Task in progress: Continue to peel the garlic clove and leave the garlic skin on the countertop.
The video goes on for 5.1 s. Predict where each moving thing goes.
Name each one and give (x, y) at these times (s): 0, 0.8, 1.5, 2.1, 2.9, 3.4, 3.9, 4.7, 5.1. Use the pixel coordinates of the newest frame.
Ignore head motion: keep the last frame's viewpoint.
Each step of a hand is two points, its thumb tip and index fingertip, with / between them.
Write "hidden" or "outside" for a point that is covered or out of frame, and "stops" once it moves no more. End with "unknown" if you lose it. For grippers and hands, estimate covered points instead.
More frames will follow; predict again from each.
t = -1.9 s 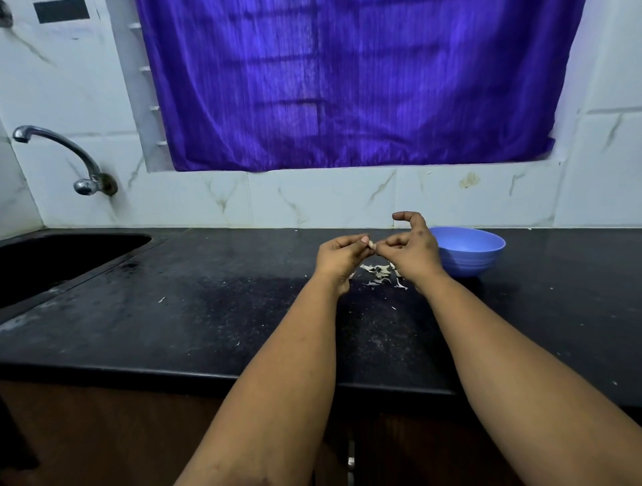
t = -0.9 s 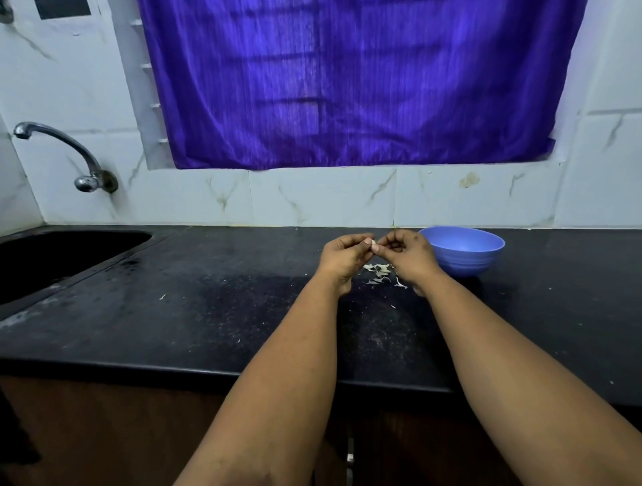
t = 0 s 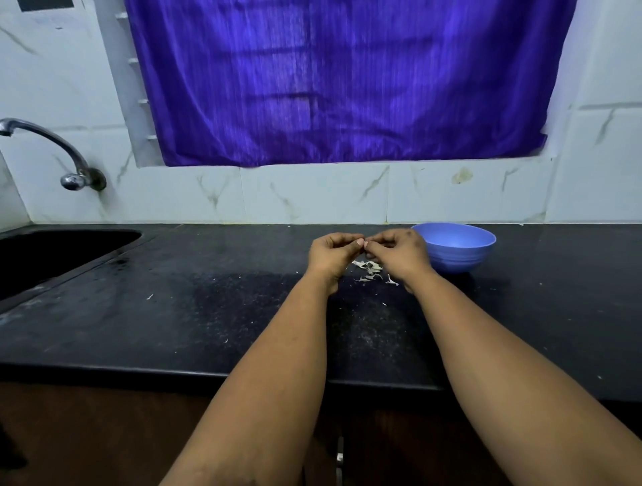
right hand: (363, 242)/(365, 244) (361, 242)/(367, 237) (362, 247)/(367, 244) (360, 239)/(367, 237) (361, 244)/(368, 245) (364, 238)/(375, 229) (365, 240)/(374, 221) (365, 237)/(382, 211) (365, 236)/(385, 212)

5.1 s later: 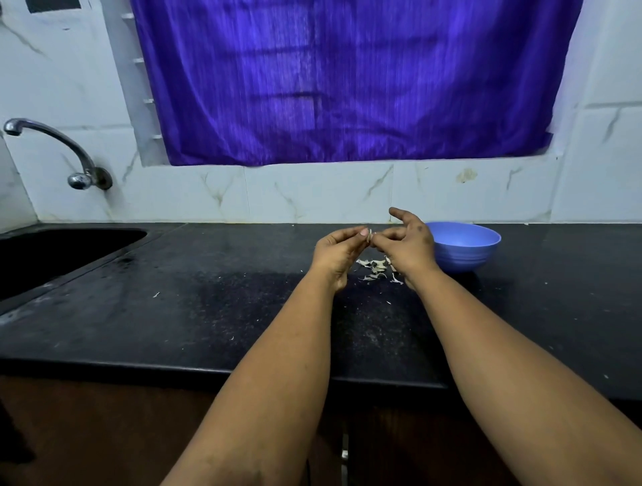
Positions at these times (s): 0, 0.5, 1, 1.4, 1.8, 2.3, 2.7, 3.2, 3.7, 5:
left hand: (368, 235)/(367, 232) (359, 237)/(364, 228) (367, 239)/(370, 233) (365, 232)/(363, 233) (355, 232)/(355, 230) (341, 246)/(351, 236) (345, 265)/(336, 258) (356, 260)/(354, 259) (356, 258)/(364, 255) (335, 238)/(329, 238)
right hand: (369, 235)/(389, 211) (379, 233)/(375, 232) (370, 231)/(380, 233) (367, 232)/(365, 230) (377, 240)/(372, 235) (454, 223)/(442, 213) (375, 251)/(361, 244) (368, 245)/(365, 247) (368, 260)/(367, 252) (363, 252)/(360, 254)

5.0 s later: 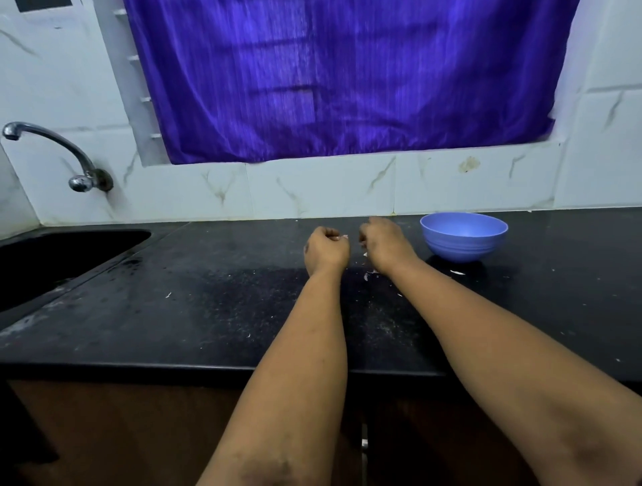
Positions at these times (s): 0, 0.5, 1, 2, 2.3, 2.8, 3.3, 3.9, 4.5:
left hand: (342, 233)/(336, 233) (361, 236)/(354, 226) (376, 234)/(375, 233) stops
right hand: (370, 245)/(367, 247) (382, 239)/(383, 239) (380, 232)/(380, 233) (378, 229)/(386, 226) stops

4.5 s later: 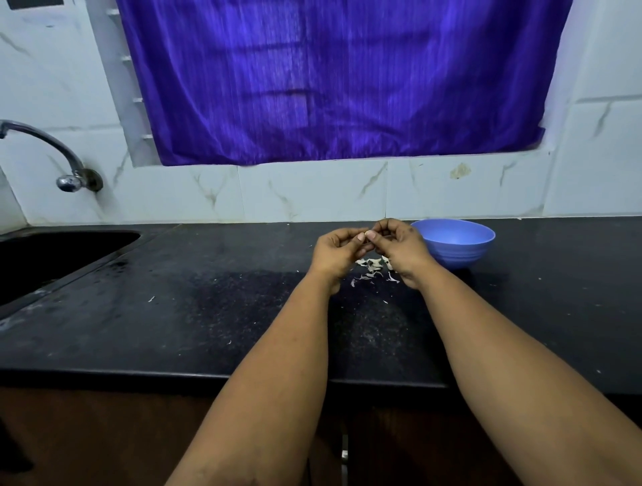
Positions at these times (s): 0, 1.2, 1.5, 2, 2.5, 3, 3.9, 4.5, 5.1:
right hand: (367, 234)/(370, 231) (366, 234)/(369, 234) (370, 231)/(375, 228) (370, 228)/(391, 219) (373, 232)/(397, 220) (362, 231)/(365, 228) (364, 235)/(371, 231) (368, 235)/(370, 234) (363, 235)/(363, 237)

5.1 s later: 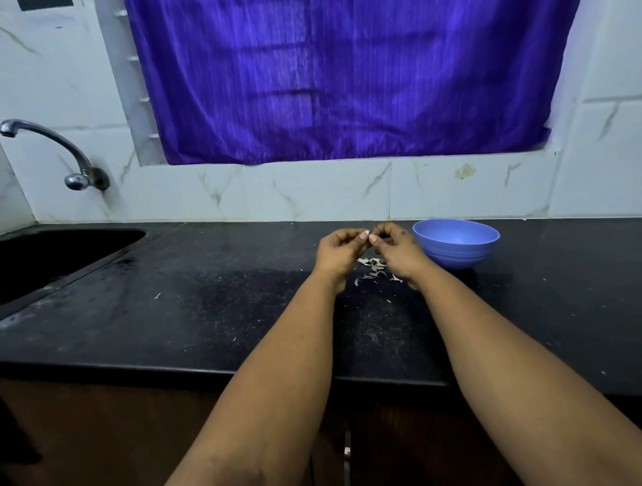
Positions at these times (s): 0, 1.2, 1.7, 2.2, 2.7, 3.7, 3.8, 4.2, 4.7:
right hand: (367, 235)/(367, 236) (369, 233)/(370, 229) (368, 239)/(375, 233) (371, 235)/(375, 233) (369, 233)/(372, 232) (374, 237)/(378, 234) (369, 236)/(378, 237) (370, 237)/(388, 222) (374, 244)/(389, 224)

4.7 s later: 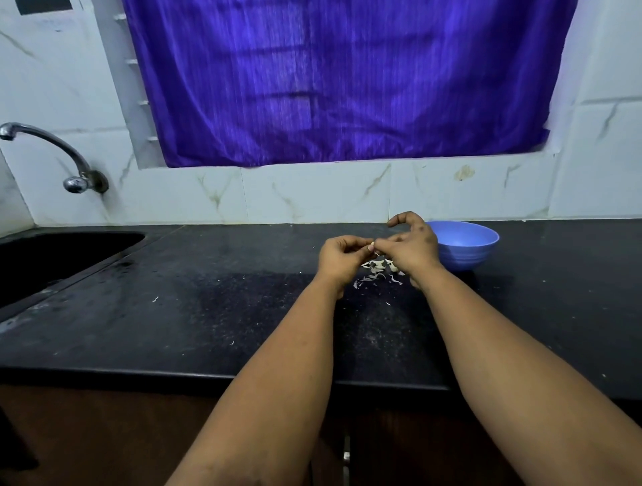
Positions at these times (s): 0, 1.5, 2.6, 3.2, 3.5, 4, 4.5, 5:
right hand: (374, 246)/(389, 227) (371, 235)/(370, 234) (370, 240)/(371, 235) (372, 238)/(374, 232) (368, 240)/(369, 232) (369, 240)/(374, 230) (369, 240)/(372, 227) (371, 240)/(375, 232)

